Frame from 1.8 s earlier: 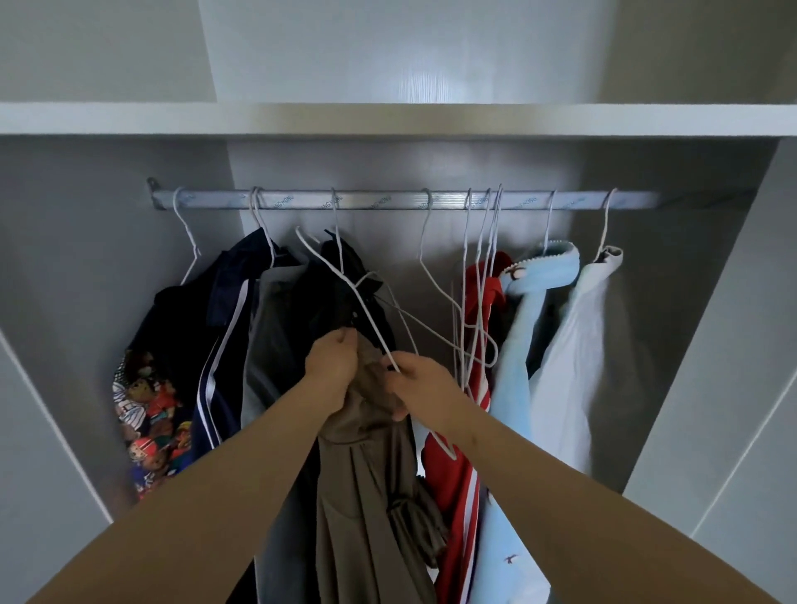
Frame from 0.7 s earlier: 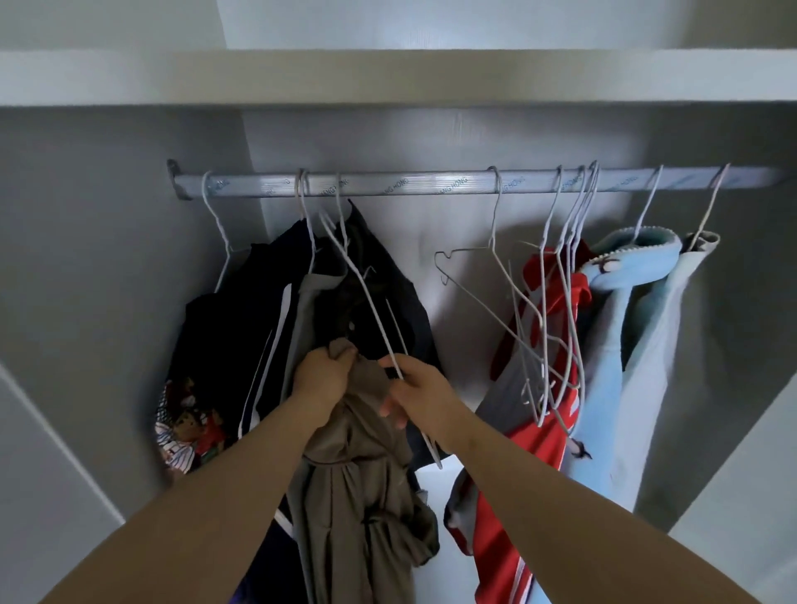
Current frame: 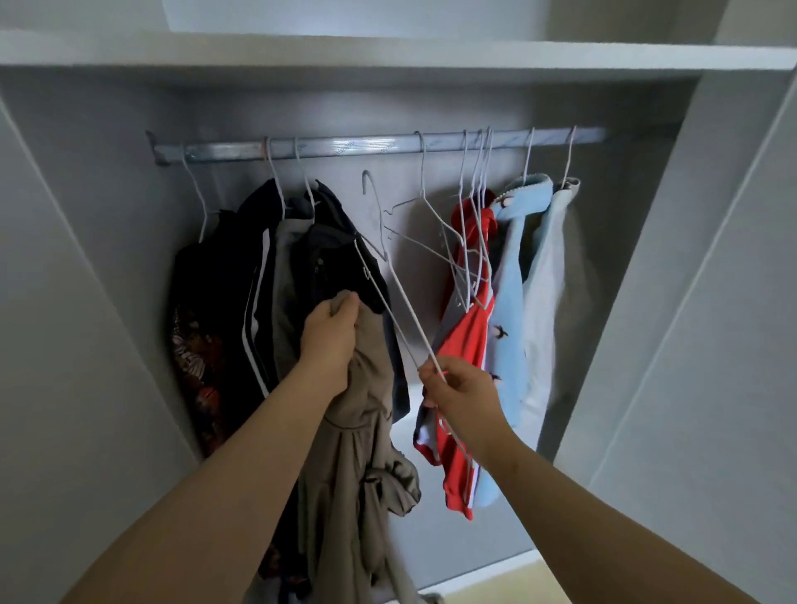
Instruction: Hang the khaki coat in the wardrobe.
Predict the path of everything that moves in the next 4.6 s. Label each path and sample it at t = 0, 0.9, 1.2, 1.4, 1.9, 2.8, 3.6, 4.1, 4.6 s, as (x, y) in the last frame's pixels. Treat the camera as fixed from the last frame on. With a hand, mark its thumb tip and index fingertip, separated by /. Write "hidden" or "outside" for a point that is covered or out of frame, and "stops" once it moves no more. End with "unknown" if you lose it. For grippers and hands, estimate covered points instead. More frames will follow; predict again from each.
khaki coat: (355, 455) outside outside outside outside outside outside outside outside
white wire hanger: (405, 311) outside outside outside outside outside outside outside outside
left hand: (353, 290)/(358, 302) outside/(750, 577) (684, 527)/(666, 471) (628, 465)/(610, 406) (585, 378)/(586, 337) (543, 396)/(534, 352) outside outside outside
right hand: (426, 373)/(419, 380) outside outside outside outside outside outside outside outside

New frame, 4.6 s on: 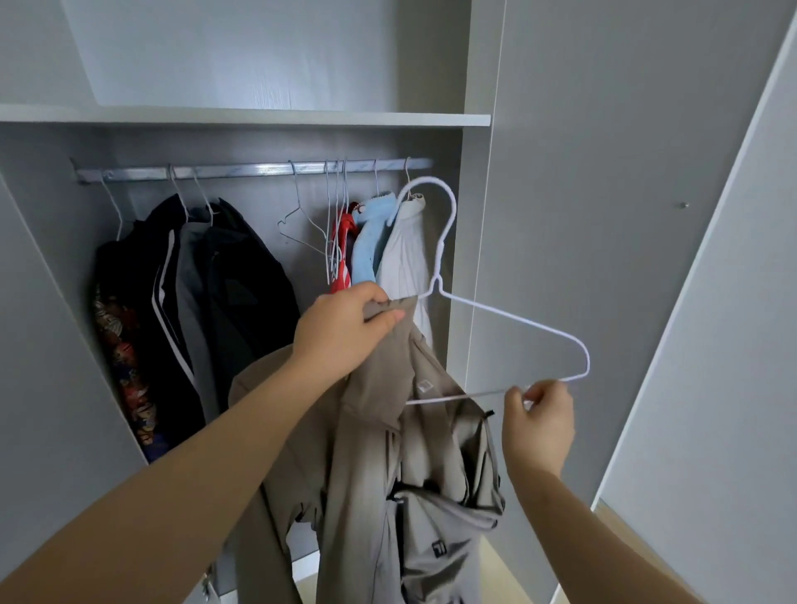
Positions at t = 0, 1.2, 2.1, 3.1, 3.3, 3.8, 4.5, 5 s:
khaki coat: (380, 461) (357, 475) (379, 472) (390, 446) (390, 446) (357, 464) (368, 461) (370, 469)
white wire hanger: (442, 342) (355, 358) (403, 343) (387, 280) (389, 279) (374, 334) (352, 288) (380, 333)
left hand: (400, 301)/(386, 298) (281, 301)/(246, 327) (326, 312)/(295, 334) (314, 271)/(317, 302) (314, 273)/(315, 303) (286, 292)/(257, 324) (276, 289)/(288, 307) (300, 313)/(282, 347)
right hand: (516, 389)/(524, 399) (499, 359)/(487, 361) (550, 308)/(535, 305) (505, 324)/(488, 321) (484, 304)/(481, 314) (516, 321)/(514, 334) (476, 351)/(475, 349) (523, 350)/(520, 347)

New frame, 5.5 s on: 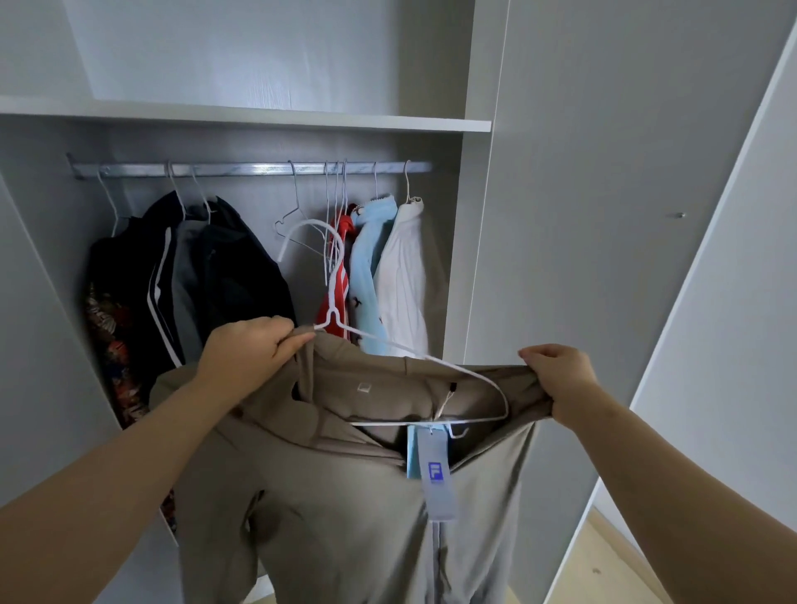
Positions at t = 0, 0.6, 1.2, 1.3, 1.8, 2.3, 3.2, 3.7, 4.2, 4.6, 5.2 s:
khaki coat: (355, 486) (402, 472) (380, 468) (386, 469) (406, 482) (377, 427) (270, 278) (279, 276) (283, 288) (277, 291) (277, 291)
white wire hanger: (374, 367) (384, 309) (411, 335) (405, 336) (411, 337) (388, 314) (262, 193) (259, 193) (257, 199) (257, 199) hidden
black jacket: (243, 280) (243, 280) (243, 280) (243, 280) (243, 280) (243, 280) (211, 261) (230, 254) (240, 279) (235, 275) hidden
left hand: (312, 321)/(273, 353) (361, 315)/(331, 343) (337, 277)/(344, 245) (366, 270)/(352, 234) (366, 323)/(360, 330) (300, 287)/(305, 285) (224, 251)/(215, 241) (240, 253)/(238, 238) (247, 250)/(240, 237) (333, 297)/(337, 294) outside
right hand: (524, 355)/(515, 353) (471, 315)/(459, 302) (461, 358)/(476, 370) (452, 358)/(462, 355) (451, 352)/(452, 357) (407, 340)/(400, 338) (273, 224)/(264, 220) (268, 225)/(264, 225) (273, 243)/(280, 241) (348, 310)/(344, 309) outside

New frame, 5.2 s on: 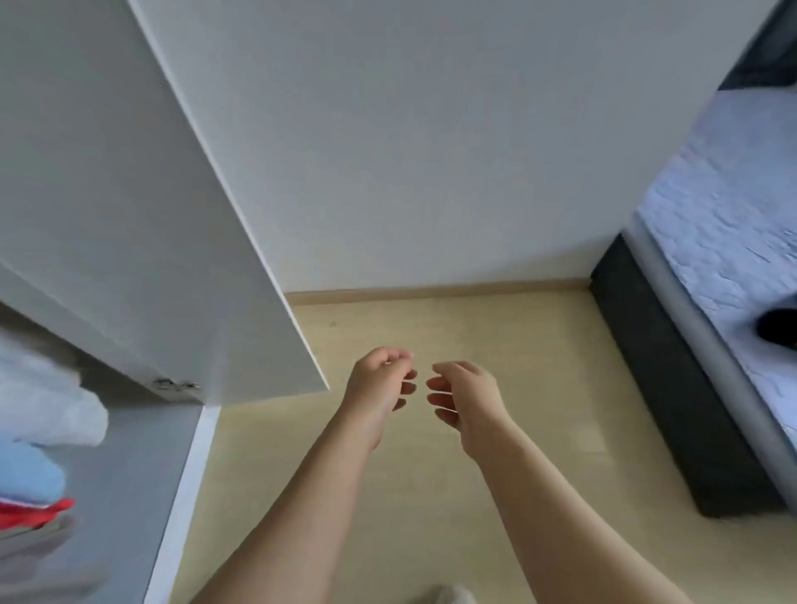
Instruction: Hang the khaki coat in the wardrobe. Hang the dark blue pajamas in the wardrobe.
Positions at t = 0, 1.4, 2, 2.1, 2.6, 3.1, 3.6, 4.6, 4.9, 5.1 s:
dark blue velvet pajama top: (778, 328) (778, 328) (778, 328) (778, 328) outside outside outside (779, 322) (682, 333) (624, 347)
left hand: (408, 355)/(416, 357) outside outside outside outside outside outside outside outside outside
right hand: (434, 372)/(430, 372) outside outside outside outside outside outside outside outside outside

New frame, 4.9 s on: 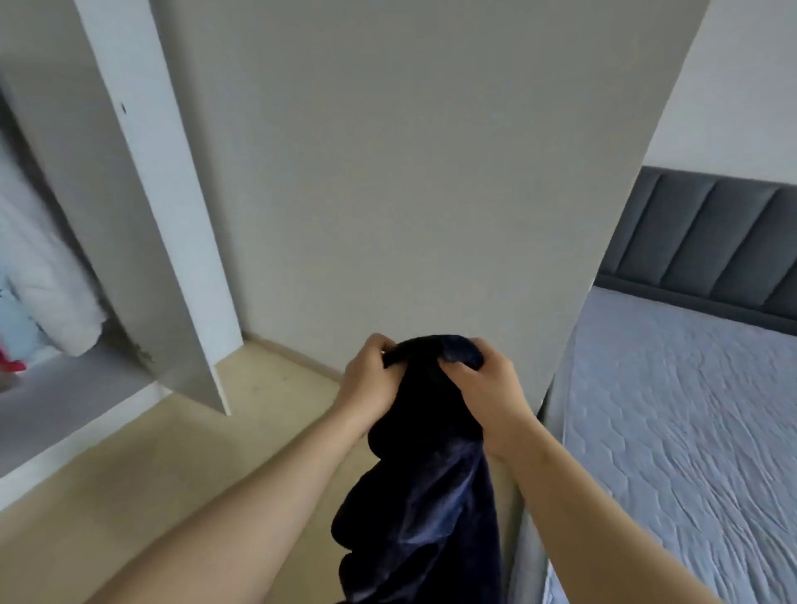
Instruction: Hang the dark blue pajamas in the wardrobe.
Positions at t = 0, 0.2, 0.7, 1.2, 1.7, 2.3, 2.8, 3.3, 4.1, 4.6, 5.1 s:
dark blue velvet pajama top: (423, 479) (317, 450) (148, 407) (71, 334) outside outside outside outside outside outside outside
left hand: (401, 353)/(402, 354) (273, 325)/(279, 321) (36, 319)/(40, 318) outside outside outside outside outside outside outside outside
right hand: (441, 358)/(438, 350) (342, 326)/(340, 316) (189, 278)/(188, 281) (57, 252)/(65, 258) outside outside outside outside outside outside outside

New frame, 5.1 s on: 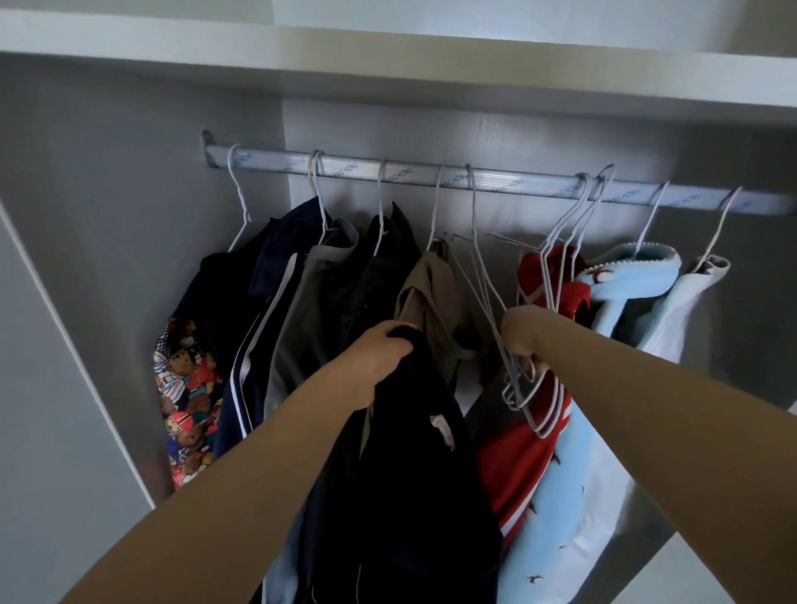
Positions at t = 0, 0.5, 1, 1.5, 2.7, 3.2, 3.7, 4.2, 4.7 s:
dark blue velvet pajama top: (417, 479) (428, 487) (451, 510) (495, 511) (499, 508) (480, 499) (481, 512) (475, 513) (460, 507)
white wire hanger: (488, 299) (496, 300) (494, 297) (508, 297) (496, 299) (479, 299) (497, 303) stops
white wire hanger: (545, 286) (551, 289) (546, 290) (554, 301) (551, 301) (552, 301) (548, 302) (539, 300) (504, 298)
white wire hanger: (552, 286) (557, 289) (552, 290) (557, 302) (552, 302) (549, 302) (547, 302) (535, 307) (521, 301)
white wire hanger: (564, 274) (585, 264) (579, 278) (580, 290) (580, 292) (566, 294) (575, 290) (568, 296) (552, 305)
left hand: (407, 345)/(417, 328) (422, 353)/(428, 337) (462, 382)/(471, 367) (537, 325)/(528, 341) (539, 355)/(543, 368) (499, 335)/(507, 349) (525, 368)/(518, 376) (516, 340)/(522, 357) (475, 351)/(480, 361)
right hand: (521, 350)/(520, 344) (526, 348)/(524, 340) (513, 332)/(515, 337) (542, 338)/(549, 331) (531, 362)/(527, 365) (522, 359)/(525, 374) (534, 343)/(525, 362) (531, 356)/(512, 350) (504, 392)/(498, 371)

